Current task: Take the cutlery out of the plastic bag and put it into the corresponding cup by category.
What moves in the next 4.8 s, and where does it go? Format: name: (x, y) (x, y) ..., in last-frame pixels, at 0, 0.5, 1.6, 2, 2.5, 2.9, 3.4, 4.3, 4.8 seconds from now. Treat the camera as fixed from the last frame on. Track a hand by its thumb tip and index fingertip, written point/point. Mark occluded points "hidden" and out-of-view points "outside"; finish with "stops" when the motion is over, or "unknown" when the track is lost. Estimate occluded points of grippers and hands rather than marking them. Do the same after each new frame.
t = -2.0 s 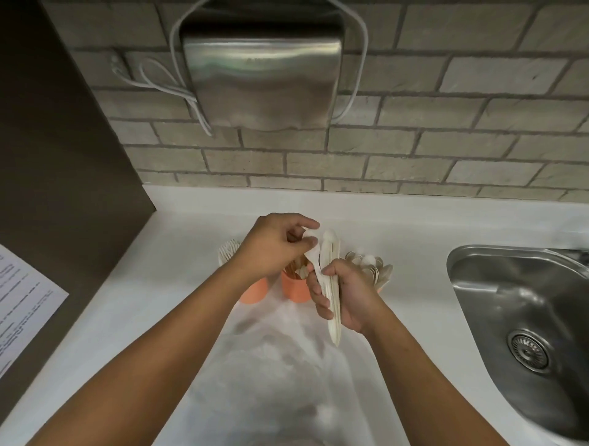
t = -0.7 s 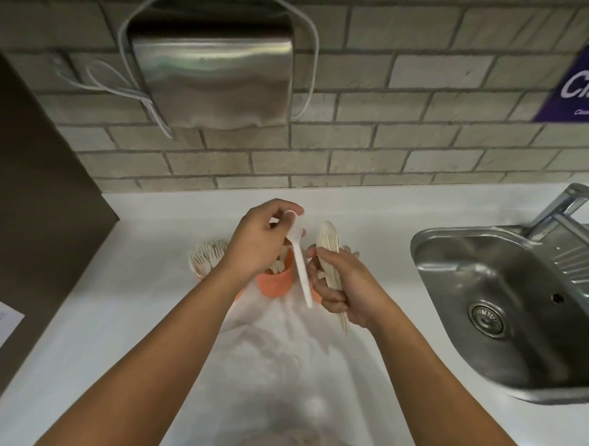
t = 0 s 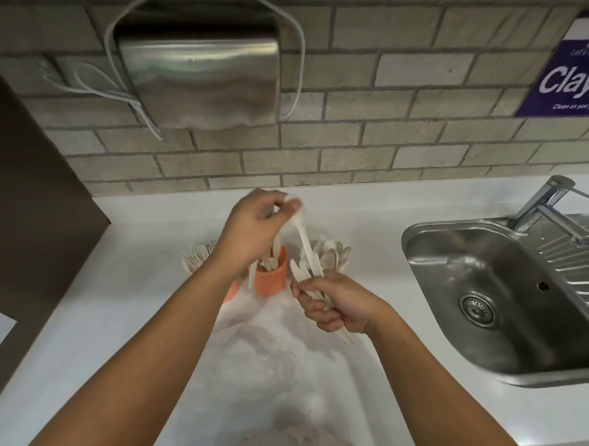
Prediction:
white plastic spoon: (253, 270) hidden (288, 246) (301, 259) (338, 227) hidden hidden hidden hidden
white plastic spoon: (305, 239) (308, 255) (325, 252) hidden hidden hidden hidden hidden hidden
bunch of disposable knives: (318, 296) (361, 230) (336, 241) (357, 217) (386, 203) (330, 255) (351, 254) (293, 257) (235, 240)
disposable knife: hidden hidden hidden hidden hidden hidden hidden (296, 247) (282, 213)
left hand: (296, 199)/(299, 202) (318, 221)/(320, 217) (298, 217)/(302, 213) (314, 227)/(306, 223) (302, 228)/(307, 221) (319, 273)/(327, 265) (325, 224)/(326, 203) (276, 220)/(274, 213) (219, 206)/(219, 199)
right hand: (299, 288)/(297, 295) (330, 225)/(328, 213) (334, 242)/(324, 234) (331, 218)/(326, 212) (366, 202)/(360, 201) (330, 255)/(330, 253) (344, 253)/(335, 253) (289, 236)/(289, 232) (288, 200)/(286, 165)

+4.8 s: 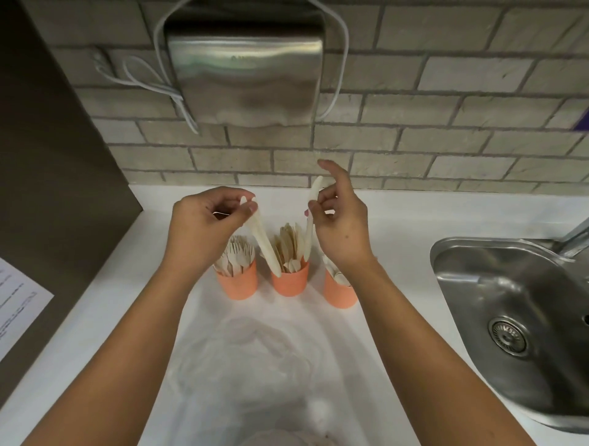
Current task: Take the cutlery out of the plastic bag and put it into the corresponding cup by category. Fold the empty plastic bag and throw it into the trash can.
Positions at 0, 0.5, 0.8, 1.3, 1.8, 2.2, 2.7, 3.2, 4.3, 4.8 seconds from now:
translucent plastic bag: (247, 366) (247, 366) (247, 366) (247, 366) (247, 366) (247, 366) (247, 366) (247, 366) (244, 365) outside
bunch of disposable knives: (262, 239) (265, 243) (267, 243) (279, 239) (269, 236) (272, 236) (292, 226) (287, 250) hidden hidden
disposable knife: (311, 216) (302, 228) (301, 249) hidden hidden hidden hidden hidden hidden hidden
disposable knife: hidden hidden hidden (290, 238) (301, 223) (295, 244) hidden hidden hidden hidden
left hand: (249, 204)/(250, 197) (261, 216)/(263, 209) (261, 214)/(265, 206) (274, 209)/(276, 198) (264, 207)/(266, 197) (265, 207)/(271, 198) (276, 204)/(283, 187) (265, 227)/(268, 210) (228, 354)/(212, 352) (242, 372)/(218, 387)
right hand: (318, 203)/(319, 168) (309, 213)/(307, 194) (291, 236)/(293, 244) (297, 219)/(294, 216) (309, 203)/(307, 185) (302, 242)/(292, 240) (297, 213)/(296, 187) (295, 239)/(288, 237) (299, 332)/(286, 332) (316, 362)/(317, 379)

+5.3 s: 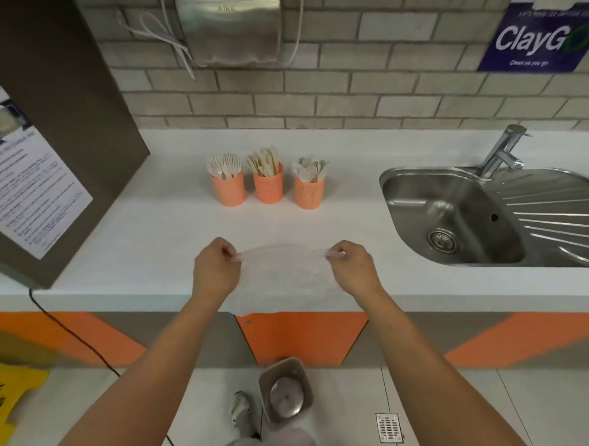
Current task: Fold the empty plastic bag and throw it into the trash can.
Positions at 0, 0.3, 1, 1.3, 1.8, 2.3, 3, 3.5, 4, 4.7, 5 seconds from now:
translucent plastic bag: (283, 278) (282, 294) (275, 254) (279, 197) (276, 270) (273, 229) (290, 226) (295, 193) (286, 190) (286, 233) (285, 220)
left hand: (229, 262)/(234, 258) (240, 264)/(238, 273) (191, 209)/(198, 199) (195, 231)/(212, 217) (216, 189)/(223, 199) (169, 142)/(212, 158) (262, 209)/(242, 166) (246, 200)/(231, 161) (245, 204)/(214, 151) (229, 219)/(220, 224) (238, 167)/(237, 183)
right hand: (332, 253)/(328, 258) (332, 283)/(334, 282) (354, 219)/(345, 220) (359, 230)/(345, 220) (358, 188)/(351, 191) (329, 216)/(317, 217) (355, 196)/(345, 192) (379, 180)/(382, 154) (374, 182)/(392, 145) (344, 223)/(351, 232) (332, 239)/(332, 230)

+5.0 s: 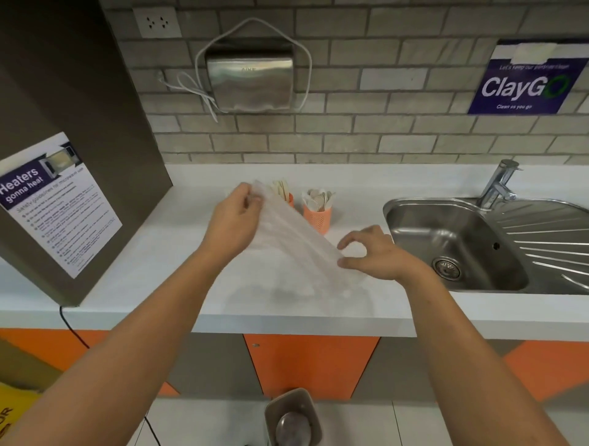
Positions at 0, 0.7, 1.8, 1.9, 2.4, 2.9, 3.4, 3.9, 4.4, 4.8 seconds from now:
translucent plastic bag: (296, 241) (292, 230) (298, 224) (298, 238) (301, 246) (293, 229) (313, 221) (318, 237) (311, 301) (295, 357)
left hand: (257, 197)/(255, 210) (286, 159)/(291, 164) (291, 231)/(288, 196) (292, 234)/(292, 211) (296, 214)/(289, 215) (285, 193)/(280, 194) (298, 199)/(300, 207) (294, 204)/(299, 222) (290, 270)/(290, 300) (286, 376)/(284, 365)
right hand: (337, 261)/(337, 253) (306, 289)/(294, 290) (304, 229)/(311, 187) (306, 240)/(301, 213) (319, 210)/(315, 196) (335, 205)/(325, 213) (337, 189)/(334, 205) (346, 207)/(342, 222) (335, 287)/(328, 309) (321, 342)/(317, 358)

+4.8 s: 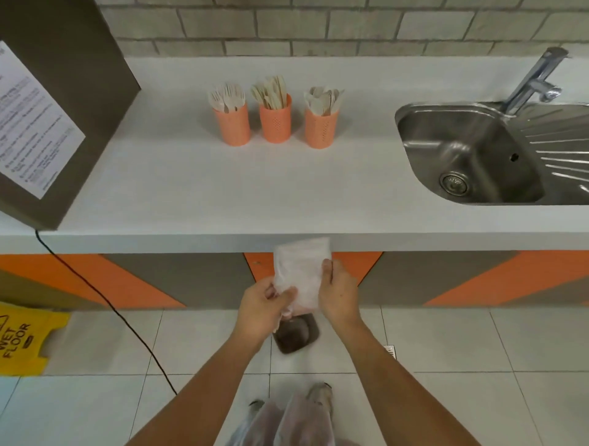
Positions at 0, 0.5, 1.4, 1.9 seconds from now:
translucent plastic bag: (302, 274) (293, 309) (297, 328) (295, 324)
left hand: (293, 292)/(290, 282) (280, 315)/(280, 321) (285, 329)/(284, 325) (286, 329)/(275, 316)
right hand: (328, 259)/(324, 274) (314, 327)/(316, 316) (310, 338)/(309, 337) (305, 334)/(311, 324)

